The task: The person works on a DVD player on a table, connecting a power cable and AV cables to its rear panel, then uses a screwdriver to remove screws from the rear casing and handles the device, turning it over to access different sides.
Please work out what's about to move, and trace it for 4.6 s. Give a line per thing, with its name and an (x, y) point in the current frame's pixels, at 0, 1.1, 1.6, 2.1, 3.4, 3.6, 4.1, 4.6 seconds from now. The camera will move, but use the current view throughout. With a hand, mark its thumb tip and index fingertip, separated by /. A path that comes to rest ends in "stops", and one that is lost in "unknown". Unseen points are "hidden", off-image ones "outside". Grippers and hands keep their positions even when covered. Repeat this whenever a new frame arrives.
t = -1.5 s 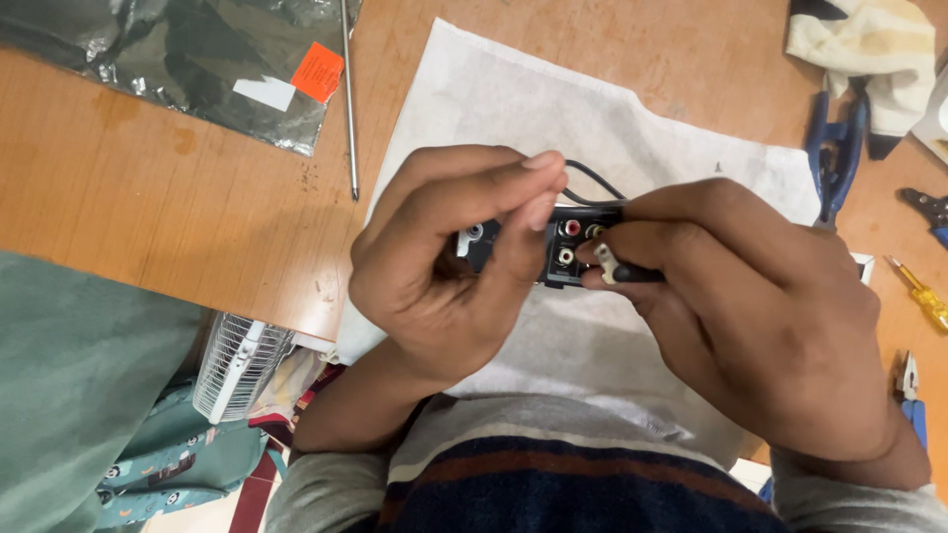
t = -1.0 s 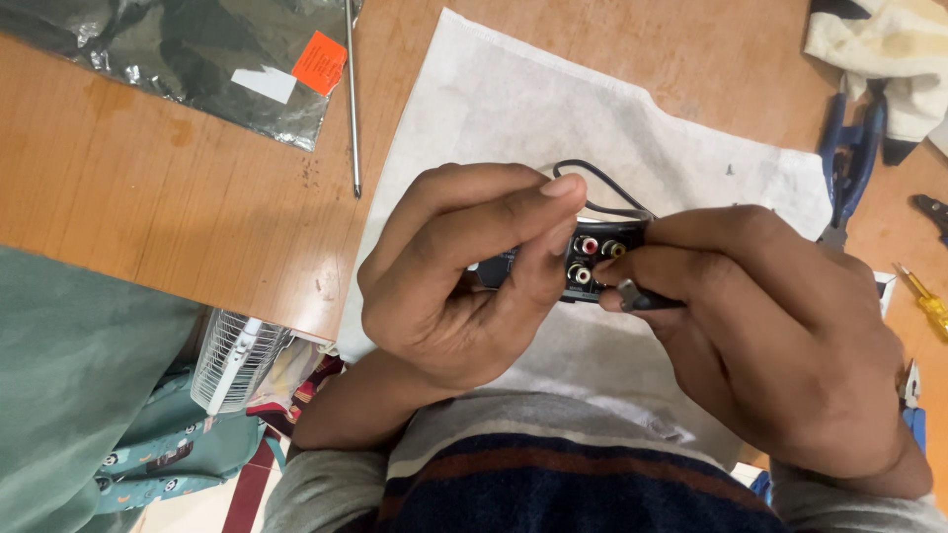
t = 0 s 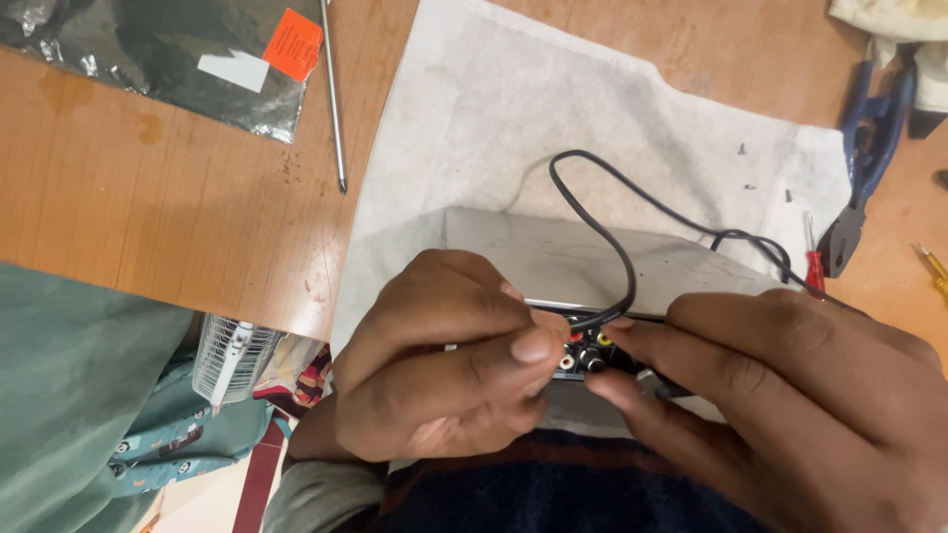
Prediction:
silver DVD player with black rear panel: (637, 289) (618, 287) (613, 288) (612, 288) (607, 293) stops
small black screwdriver: (659, 385) (644, 375) (642, 376) (640, 375) (632, 380) (632, 380) (626, 381) (625, 382)
left hand: (557, 371)/(531, 339) (560, 372)/(526, 341) (553, 374)/(518, 338) (549, 374)/(516, 343) (531, 400)/(502, 358) (520, 414)/(495, 362) (491, 397)/(456, 388) (475, 400)/(441, 403)
right hand: (616, 383)/(639, 333) (607, 366)/(633, 318) (606, 363)/(629, 318) (606, 363)/(631, 319) (599, 370)/(617, 327) stops

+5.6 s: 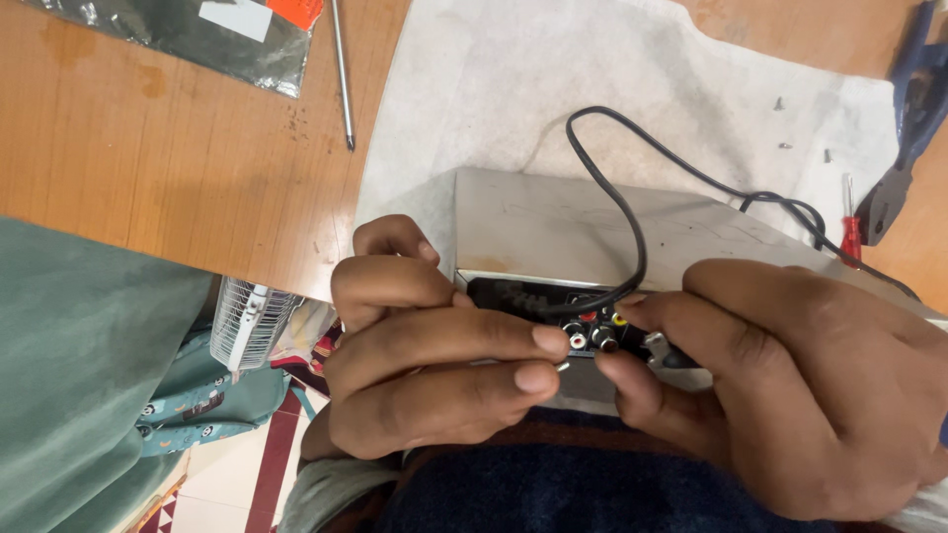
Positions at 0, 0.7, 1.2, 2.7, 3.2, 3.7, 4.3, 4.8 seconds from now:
silver DVD player with black rear panel: (652, 262) (654, 266) (653, 260) (653, 265) (653, 263) (658, 265) (662, 275) (702, 277)
small black screwdriver: (667, 352) (665, 353) (651, 334) (662, 337) (682, 329) (689, 360) hidden hidden
small silver screw: (563, 366) hidden hidden hidden (497, 366) (480, 414) (464, 441) hidden
left hand: (551, 385)/(538, 377) (586, 331)/(580, 346) (579, 318)/(535, 308) (533, 372)/(502, 345) (498, 377)/(475, 353) (484, 447)/(463, 408) (448, 467)/(431, 434) (372, 383)/(352, 387)
right hand: (635, 342)/(661, 295) (627, 345)/(663, 292) (601, 337)/(655, 282) (626, 339)/(662, 280) (629, 341)/(674, 282) (643, 342)/(672, 296) (602, 344)/(635, 287) (647, 287)/(664, 263)

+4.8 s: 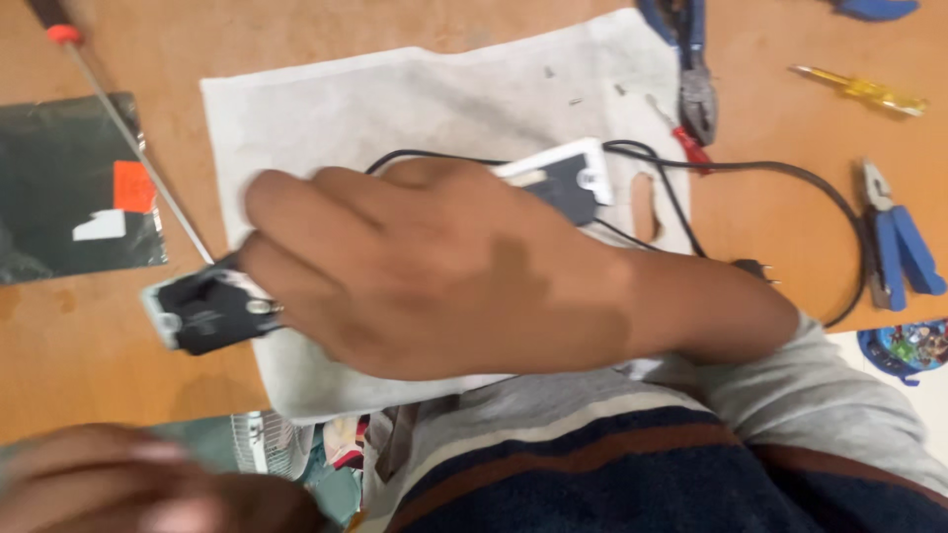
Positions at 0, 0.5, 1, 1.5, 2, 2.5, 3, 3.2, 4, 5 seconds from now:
silver DVD player with black rear panel: (385, 244) (456, 244) (464, 231) (461, 220) (454, 219) (460, 217) (383, 228) (372, 225) (322, 248) (325, 246)
small silver screw: (550, 71) (550, 71) (550, 71) hidden hidden hidden (173, 350) (193, 326) hidden hidden
left hand: (234, 447)/(206, 458) (503, 98)/(514, 52) (556, 68)/(562, 62) (530, 74)/(541, 66) (548, 39)/(558, 22) (126, 260)/(117, 246) (185, 412)/(160, 411) (210, 367)/(178, 368) (208, 303)/(194, 271) (215, 291)/(196, 293)
right hand: (334, 276)/(321, 252) (339, 271)/(300, 244) (336, 315)/(351, 278) (357, 312)/(385, 292) (340, 283)/(335, 271) (351, 274)/(352, 265) (324, 257)/(289, 192) (312, 278)/(301, 197) (319, 307)/(290, 208) (321, 282)/(277, 207)

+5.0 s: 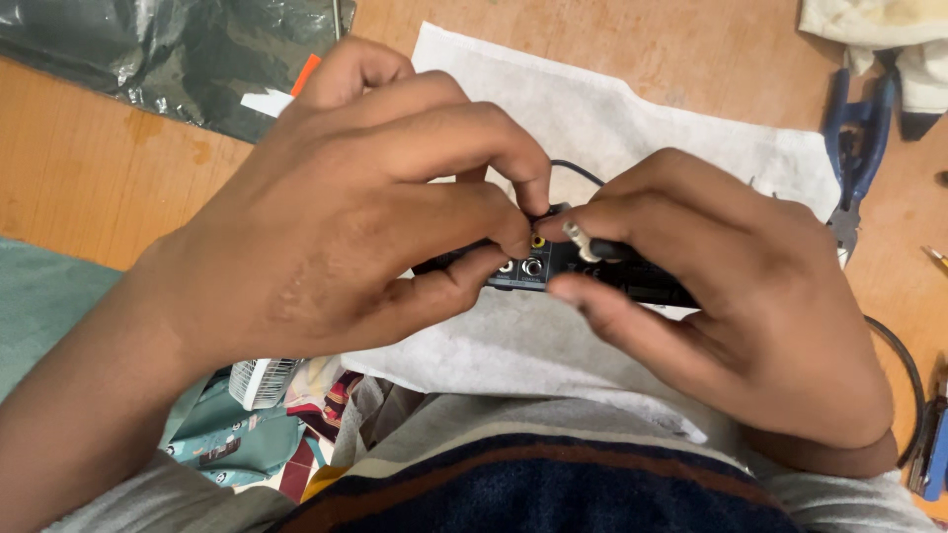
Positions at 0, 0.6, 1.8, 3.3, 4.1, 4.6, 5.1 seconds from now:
silver DVD player with black rear panel: (607, 269) (602, 266) (589, 265) (606, 246) (614, 249) (636, 254) (636, 253)
small black screwdriver: (595, 247) (682, 223) (631, 237) (536, 139) (582, 150) (611, 114) (619, 122)
small silver screw: hidden (521, 249) (521, 249) (521, 249) (521, 249) (521, 249) (535, 204)
left hand: (501, 263)/(497, 261) (526, 305)/(515, 204) (528, 314)/(507, 216) (534, 203)/(528, 176) (527, 225)/(526, 190) (501, 241)/(501, 211) (515, 226)/(510, 197)
right hand: (565, 289)/(568, 219) (686, 210)/(710, 181) (614, 225)/(642, 191) (512, 182)/(539, 87) (555, 160)/(623, 108) (569, 137)/(665, 81) (586, 140)/(660, 70)

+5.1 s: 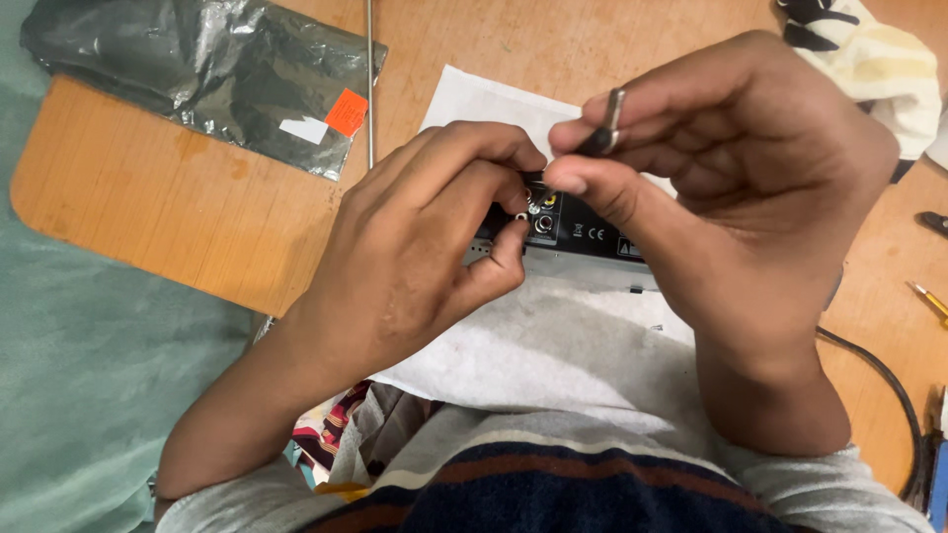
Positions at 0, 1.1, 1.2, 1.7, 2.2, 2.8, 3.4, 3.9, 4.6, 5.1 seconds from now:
silver DVD player with black rear panel: (615, 249) (590, 254) (584, 253) (594, 245) (594, 250) (599, 235) (607, 256) (580, 276) (572, 256) (567, 282)
small black screwdriver: (597, 141) (566, 195) (559, 180) (560, 161) (570, 162) (546, 168) hidden hidden hidden hidden
left hand: (516, 227)/(512, 199) (502, 235)/(494, 203) (494, 237)/(483, 204) (508, 227)/(491, 208) (507, 225)/(504, 198) (508, 206)/(516, 177) (517, 212)/(523, 195) (542, 248)/(485, 132) (530, 255)/(463, 138) (534, 260)/(459, 135)
right hand: (572, 154)/(626, 103) (532, 226)/(514, 193) (513, 221)/(501, 187) (572, 160)/(522, 137) (546, 181)/(546, 162) (493, 175)/(556, 165) (606, 195)/(565, 152) (687, 132)/(696, 138) (619, 198)/(697, 186) (579, 211)/(566, 192)

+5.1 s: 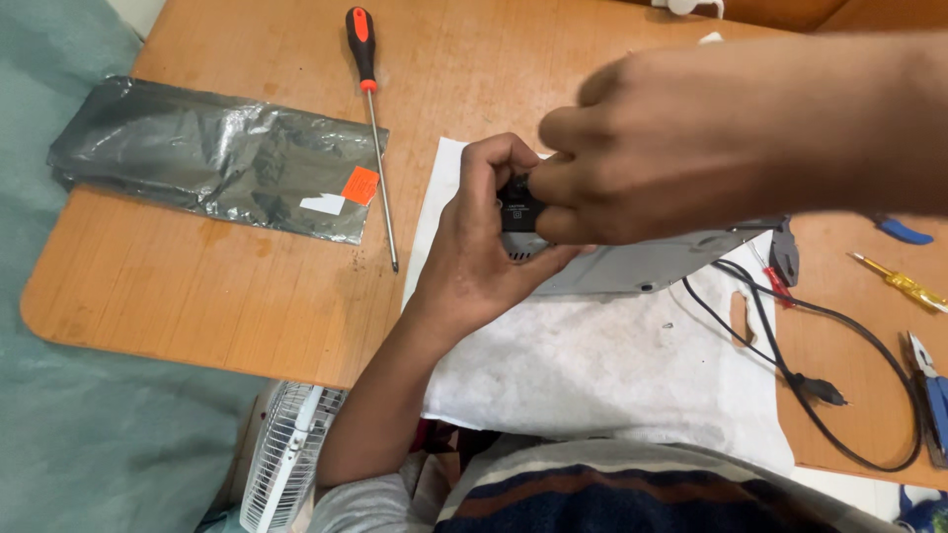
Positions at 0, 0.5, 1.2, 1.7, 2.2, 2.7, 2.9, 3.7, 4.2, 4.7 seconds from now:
silver DVD player with black rear panel: (630, 255) (640, 248) (648, 247) (634, 240) (641, 238) (636, 238) (632, 246) (640, 251) (657, 253) (643, 240)
small black screwdriver: hidden hidden (631, 146) (635, 146) (617, 142) (621, 145) (616, 143) (602, 160) (623, 139) (620, 154)
left hand: (591, 249)/(525, 152) (553, 229)/(560, 172) (577, 213)/(574, 194) (587, 196)/(598, 181) (589, 202)/(587, 184) (585, 198)/(587, 193) (580, 200)/(578, 197) (583, 209)/(582, 201) (595, 202)/(584, 202) (585, 207)/(588, 192)
right hand: (623, 200)/(612, 185) (629, 155)/(580, 173) (591, 184)/(612, 148) (621, 164)/(627, 75) (601, 160)/(622, 128) (612, 143)/(629, 85) (596, 152)/(623, 113) (604, 165)/(602, 142) (621, 176)/(604, 137) (616, 177)/(606, 146)

